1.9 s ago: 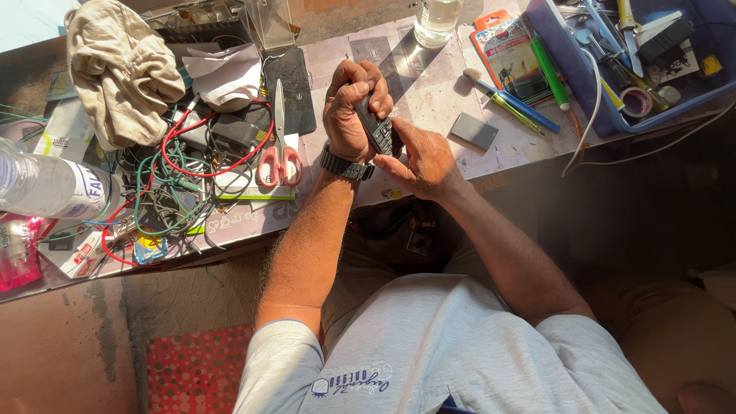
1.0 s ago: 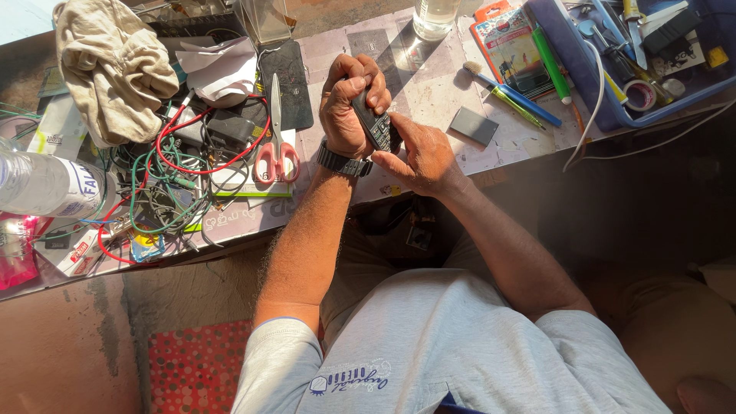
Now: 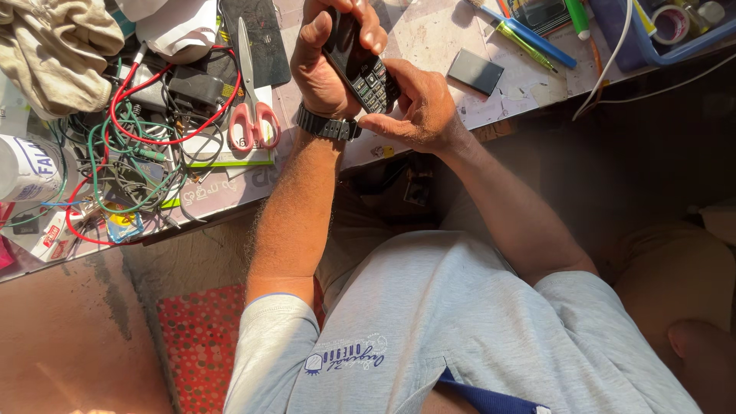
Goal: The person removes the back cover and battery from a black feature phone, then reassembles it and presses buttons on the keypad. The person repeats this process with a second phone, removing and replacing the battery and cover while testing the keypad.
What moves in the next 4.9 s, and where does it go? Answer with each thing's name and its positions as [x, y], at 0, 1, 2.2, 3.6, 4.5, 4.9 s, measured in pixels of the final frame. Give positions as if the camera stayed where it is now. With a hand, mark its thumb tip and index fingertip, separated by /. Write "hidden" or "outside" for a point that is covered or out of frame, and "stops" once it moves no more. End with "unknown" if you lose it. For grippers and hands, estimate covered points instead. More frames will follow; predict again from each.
black keypad feature phone: [359, 62] [357, 58] [358, 75] stops
left hand: [319, 24]/[346, 16] [304, 25]/outside [330, 14]/[328, 32] [334, 25]/[330, 36] stops

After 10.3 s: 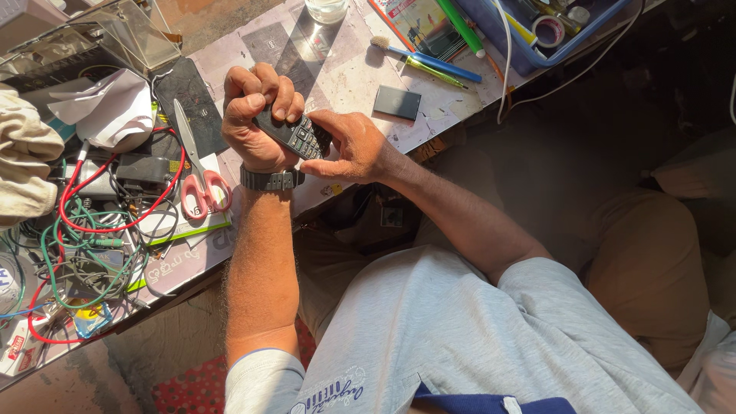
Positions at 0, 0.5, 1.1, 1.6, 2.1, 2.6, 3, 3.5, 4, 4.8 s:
black keypad feature phone: [291, 130] [291, 130] [290, 130] [286, 132] [287, 130] [288, 129] [288, 130] [287, 131] [288, 130] [339, 93]
left hand: [257, 98]/[252, 101] [257, 98]/[252, 101] [257, 99]/[252, 102] [252, 100]/[250, 105] [252, 98]/[250, 102] [254, 97]/[251, 103] [253, 99]/[250, 103] [254, 98]/[251, 103] [255, 98]/[251, 103] [213, 95]/[214, 58]
right hand: [307, 171]/[303, 119] [307, 172]/[304, 119] [306, 171]/[304, 118] [304, 172]/[301, 119] [303, 170]/[303, 119] [304, 170]/[304, 120] [305, 171]/[304, 119] [304, 171]/[304, 121] [305, 171]/[305, 119] [357, 134]/[368, 90]

